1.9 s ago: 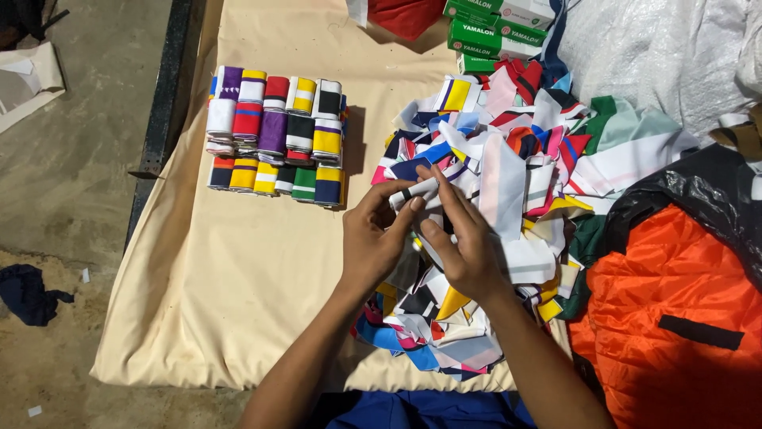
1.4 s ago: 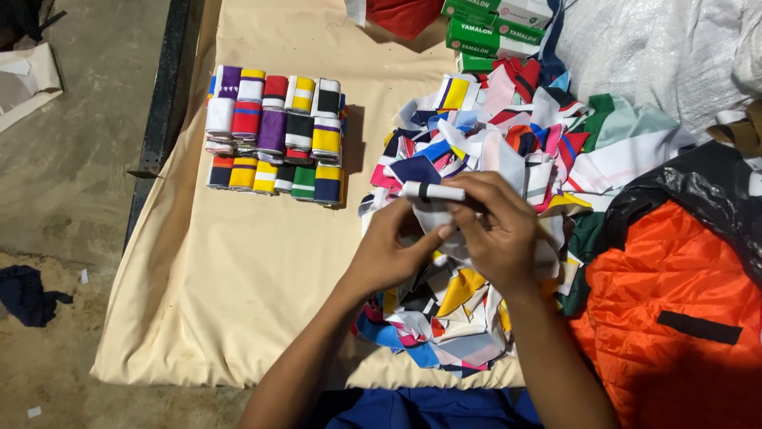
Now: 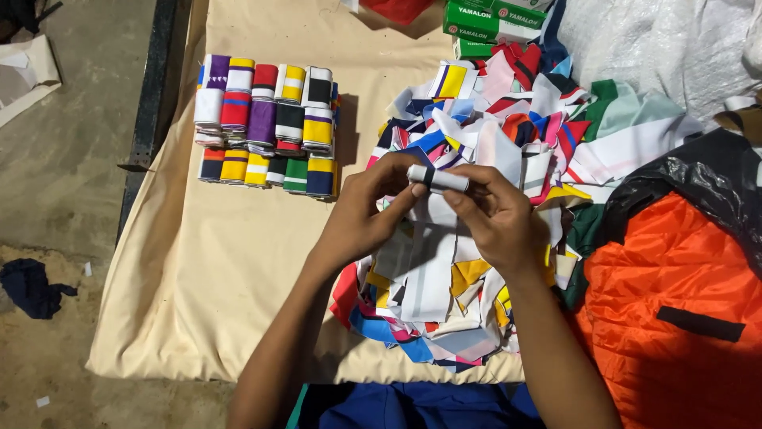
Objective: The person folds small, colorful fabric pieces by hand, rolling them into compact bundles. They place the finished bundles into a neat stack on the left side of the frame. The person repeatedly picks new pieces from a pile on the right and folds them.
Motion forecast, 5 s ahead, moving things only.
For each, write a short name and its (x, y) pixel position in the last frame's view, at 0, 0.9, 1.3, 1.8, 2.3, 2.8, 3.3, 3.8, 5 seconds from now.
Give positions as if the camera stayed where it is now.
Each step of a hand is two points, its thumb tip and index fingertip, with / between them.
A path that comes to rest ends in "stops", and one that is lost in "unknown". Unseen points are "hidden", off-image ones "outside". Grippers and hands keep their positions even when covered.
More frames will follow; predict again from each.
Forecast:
white fabric strip with black stripe: (437, 180) (421, 190) (426, 190) (425, 192) (432, 200) (427, 197) stops
left hand: (420, 188)/(428, 166) (417, 195)/(413, 184) (422, 203)/(415, 185) (417, 199)/(413, 186) (431, 209)/(425, 191) (429, 210)/(422, 185) (423, 209)/(419, 193) (416, 205)/(417, 192) (416, 197)/(417, 185)
right hand: (455, 199)/(453, 176) (436, 197)/(432, 184) (443, 201)/(438, 186) (440, 205)/(438, 200) (439, 202)/(439, 191) (437, 206)/(436, 201) (441, 202)/(440, 197) (439, 205)/(439, 193) (436, 196)/(434, 183)

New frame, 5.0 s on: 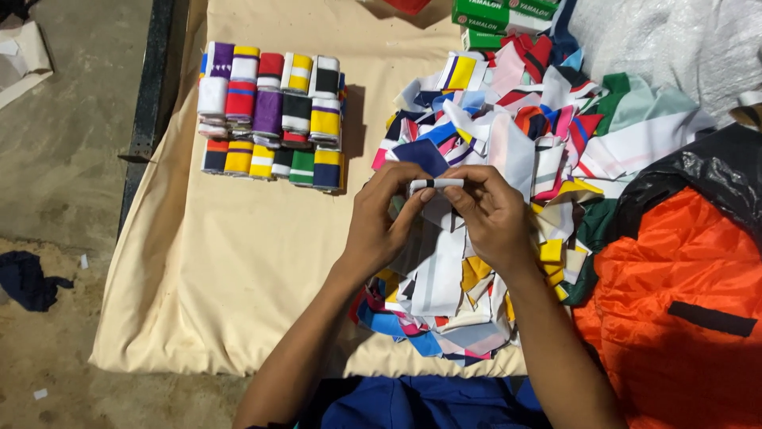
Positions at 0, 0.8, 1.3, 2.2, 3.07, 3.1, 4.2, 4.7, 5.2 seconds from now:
white fabric strip with black stripe: (436, 186) (434, 190) (439, 201) (435, 190) stops
left hand: (430, 190)/(431, 177) (425, 198)/(430, 180) (410, 194)/(432, 181) (429, 193)/(433, 181) (424, 193)/(428, 177) (423, 193)/(427, 176) (428, 188)/(426, 175) (433, 195)/(432, 182) (430, 195)/(428, 175)
right hand: (450, 188)/(448, 176) (446, 201)/(442, 184) (461, 204)/(455, 186) (445, 199)/(443, 181) (447, 200)/(440, 189) (446, 201)/(440, 190) (446, 196)/(448, 164) (454, 196)/(450, 180) (451, 200)/(445, 181)

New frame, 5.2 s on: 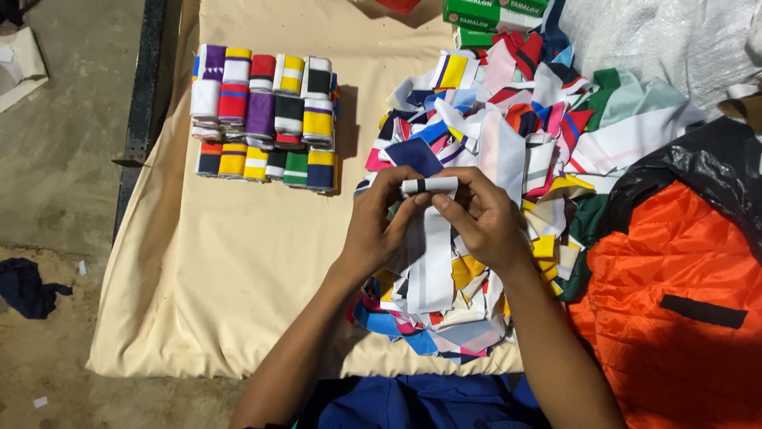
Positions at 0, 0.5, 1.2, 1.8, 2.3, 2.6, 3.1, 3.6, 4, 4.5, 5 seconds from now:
left hand: (420, 194)/(418, 175) (388, 177)/(410, 164) (421, 191)/(419, 179) (421, 200)/(423, 178) (416, 197)/(406, 137) (423, 197)/(402, 140) (422, 190)/(418, 173) (424, 194)/(421, 174) (399, 185)/(415, 156) (417, 191)/(416, 168) (416, 188)/(417, 169)
right hand: (441, 199)/(435, 180) (460, 195)/(444, 180) (438, 196)/(434, 182) (444, 197)/(438, 180) (447, 201)/(434, 178) (442, 192)/(433, 171) (438, 195)/(434, 177) (442, 191)/(440, 175) (452, 192)/(443, 177) (445, 192)/(440, 167) (443, 196)/(438, 178)

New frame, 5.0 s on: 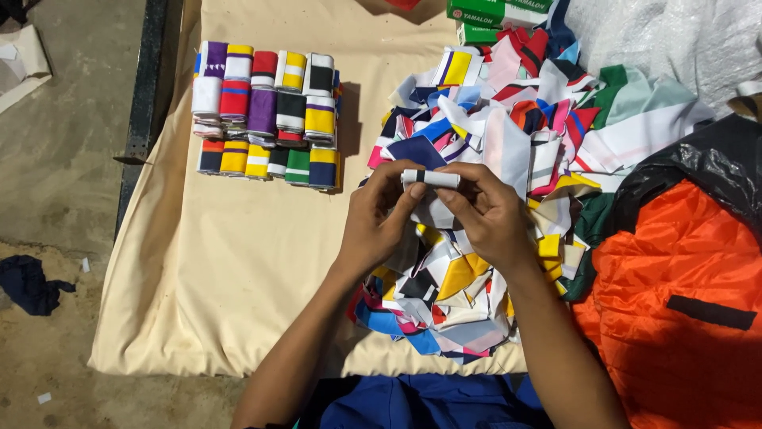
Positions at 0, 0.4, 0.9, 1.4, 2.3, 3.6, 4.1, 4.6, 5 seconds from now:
left hand: (420, 185)/(421, 165) (419, 192)/(415, 151) (428, 190)/(423, 165) (429, 197)/(422, 172) (430, 196)/(426, 183) (429, 198)/(426, 165) (423, 190)/(423, 173) (429, 197)/(430, 180) (415, 187)/(419, 163)

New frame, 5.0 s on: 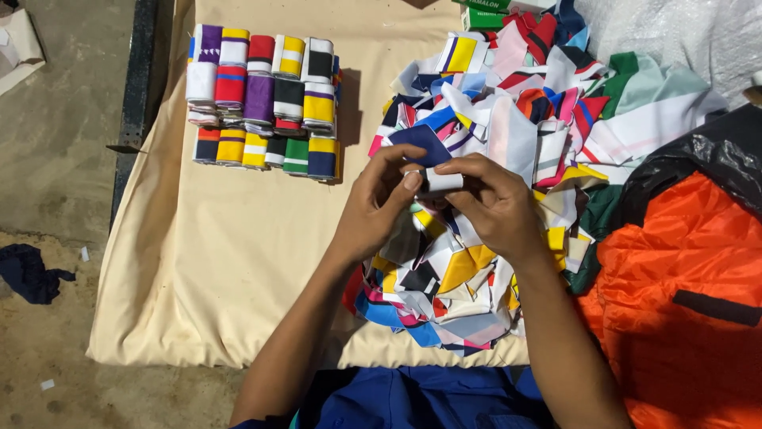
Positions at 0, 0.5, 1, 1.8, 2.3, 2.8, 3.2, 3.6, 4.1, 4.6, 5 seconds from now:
white fabric strip with black stripe: (437, 181) (424, 172) (331, 156) (321, 156) stops
navy blue fabric piece: (421, 143) (421, 143) (421, 143) (421, 143) (421, 143) (421, 143) (420, 167) (433, 170) (460, 188) (438, 212) (419, 229)
left hand: (419, 174)/(423, 150) (421, 188)/(414, 167) (312, 160)/(314, 156) (306, 156)/(304, 153) (309, 153)/(306, 151) (303, 154)/(300, 142) (330, 173)/(328, 150) (366, 194)/(367, 166) (448, 191)/(451, 169) (362, 177)/(361, 167) (320, 164)/(304, 160)
right hand: (448, 190)/(444, 169) (436, 175)/(440, 139) (329, 157)/(344, 129) (318, 148)/(330, 145) (324, 144)/(334, 148) (329, 139)/(342, 142) (439, 173)/(445, 163) (452, 186)/(453, 173) (464, 215)/(464, 212) (437, 234)/(462, 242) (380, 205)/(408, 229)

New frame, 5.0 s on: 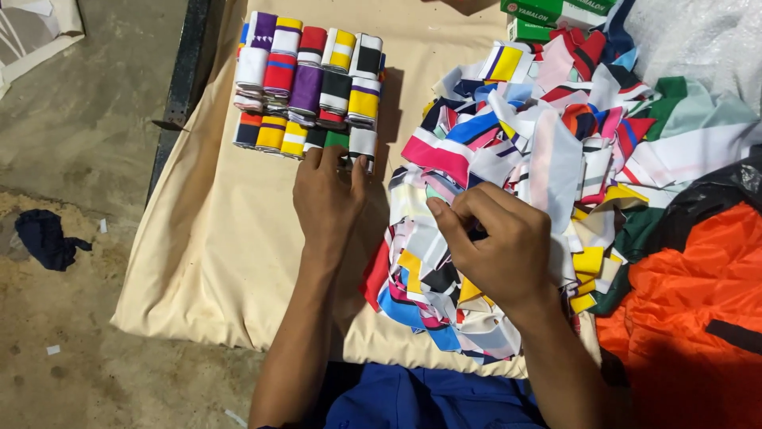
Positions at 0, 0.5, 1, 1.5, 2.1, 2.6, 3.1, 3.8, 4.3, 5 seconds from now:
white fabric strip with black stripe: (362, 147) (327, 141) (337, 144) stops
navy blue fabric piece: (474, 229) (475, 222) (477, 215) (478, 209) (527, 223) (506, 191) (554, 189) (576, 158) (536, 266) (515, 270)
pale blue-grey fabric piece: hidden hidden hidden hidden (510, 204) (479, 118) (497, 160) (529, 236) (533, 167) (529, 179)
left hand: (361, 158)/(344, 153) (322, 152)/(311, 150) (333, 153)/(325, 148) (336, 159)/(337, 152) (510, 212)/(524, 203) (495, 125)/(502, 109) (509, 178)/(529, 220) (563, 210)/(545, 239) (550, 136)/(562, 114) (520, 211)/(517, 139)
right hand: (428, 202)/(453, 229) (412, 186)/(435, 217) (411, 185)/(430, 215) (465, 198)/(479, 171) (551, 214)/(542, 201) (510, 237)/(512, 215) (585, 135)/(577, 169) (609, 117)/(608, 185) (551, 265)/(540, 261) (537, 154)/(533, 150)

